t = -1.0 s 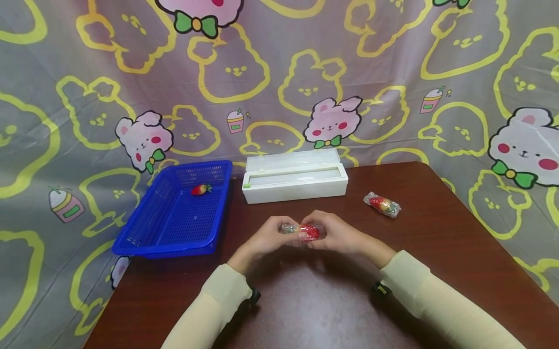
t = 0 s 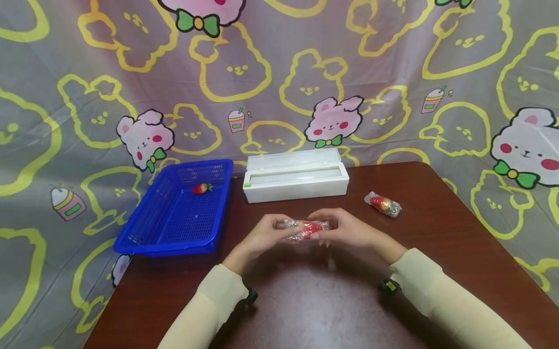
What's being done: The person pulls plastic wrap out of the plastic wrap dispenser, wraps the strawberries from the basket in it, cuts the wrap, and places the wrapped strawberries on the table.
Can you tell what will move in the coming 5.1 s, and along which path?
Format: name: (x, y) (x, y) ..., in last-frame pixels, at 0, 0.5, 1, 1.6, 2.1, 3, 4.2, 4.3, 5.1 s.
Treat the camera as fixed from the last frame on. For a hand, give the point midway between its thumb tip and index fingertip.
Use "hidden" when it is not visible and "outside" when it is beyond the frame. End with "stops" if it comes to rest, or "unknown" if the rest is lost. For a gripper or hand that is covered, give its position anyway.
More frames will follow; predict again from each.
plastic-wrapped strawberry: (305, 229) (306, 230) (312, 231) (315, 229) (311, 230) (310, 228) (356, 212) (363, 212) (370, 209)
right hand: (311, 230) (315, 229) (314, 236) (318, 235) (313, 229) (321, 220) (361, 217) (368, 218) (372, 208)

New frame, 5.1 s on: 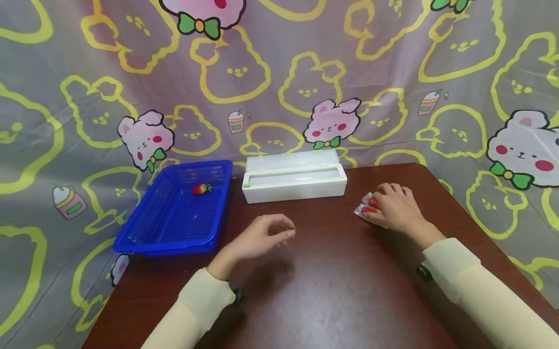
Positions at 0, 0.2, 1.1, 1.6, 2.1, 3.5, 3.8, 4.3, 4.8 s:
left hand: (294, 233) (281, 224) (268, 181) (273, 182) (266, 183) (282, 191) (324, 187) (328, 184) (277, 184)
right hand: (369, 208) (357, 203) (322, 181) (320, 182) (324, 180) (322, 172) (347, 163) (338, 167) (322, 180)

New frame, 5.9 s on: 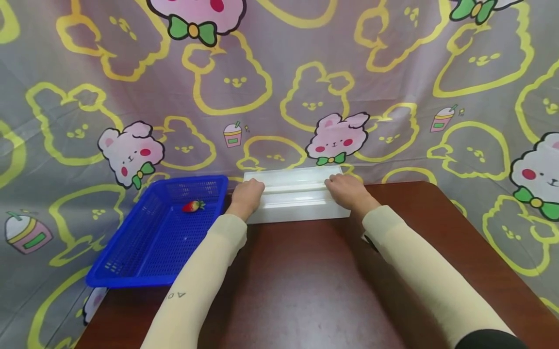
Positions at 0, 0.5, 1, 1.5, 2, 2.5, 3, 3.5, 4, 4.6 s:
sheet of clear plastic wrap: (295, 196) (295, 195) (294, 197) (296, 206) (297, 223) (299, 235) (301, 251) (301, 253) (302, 257) (303, 263)
left hand: (257, 193) (253, 194) (245, 196) (232, 211) (224, 240) (220, 259) (241, 301) (249, 307) (248, 318) (266, 294)
right hand: (333, 189) (340, 191) (348, 195) (357, 206) (363, 234) (376, 255) (375, 289) (364, 297) (366, 310) (356, 283)

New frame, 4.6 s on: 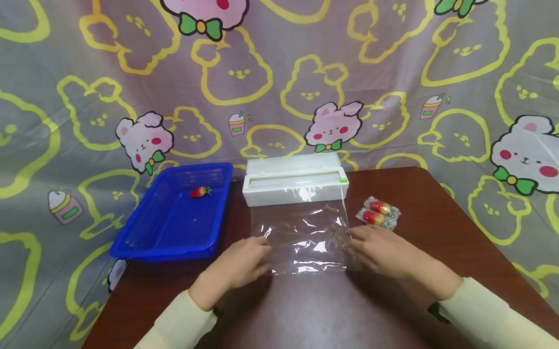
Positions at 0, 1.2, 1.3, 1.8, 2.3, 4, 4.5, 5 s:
left hand: (269, 262) (286, 226) (285, 226) (284, 225) (284, 224) (202, 187) unknown
right hand: (347, 252) (321, 222) (321, 222) (320, 221) (320, 221) (324, 228) stops

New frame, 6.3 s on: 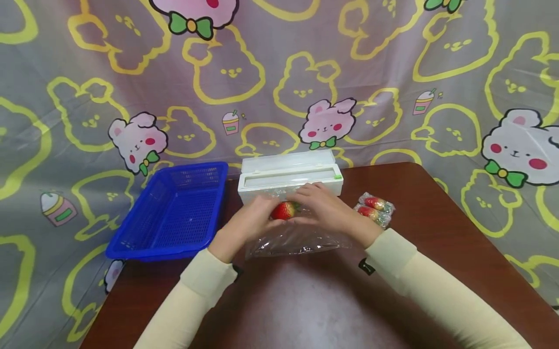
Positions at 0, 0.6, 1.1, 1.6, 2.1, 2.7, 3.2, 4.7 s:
red strawberry with green leaves: (285, 210) (292, 214) (295, 212) (298, 220) stops
sheet of clear plastic wrap: (295, 236) (295, 236) (295, 236) (295, 236) (295, 236) (295, 226) (295, 225) (296, 216)
left hand: (283, 216) (291, 219) (292, 217) (293, 225) (281, 230) (248, 257) (248, 251) (247, 221)
right hand: (287, 212) (294, 216) (298, 214) (298, 224) (310, 222) (342, 243) (344, 238) (342, 212)

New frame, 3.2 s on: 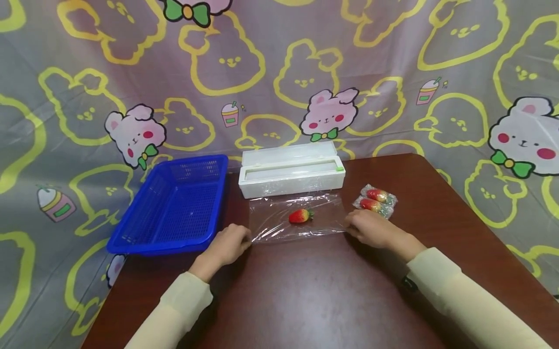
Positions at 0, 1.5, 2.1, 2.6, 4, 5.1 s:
left hand: (250, 245) (248, 216) (252, 215) (252, 216) (272, 219) (255, 227)
right hand: (346, 232) (345, 205) (340, 206) (341, 211) (320, 214) (341, 216)

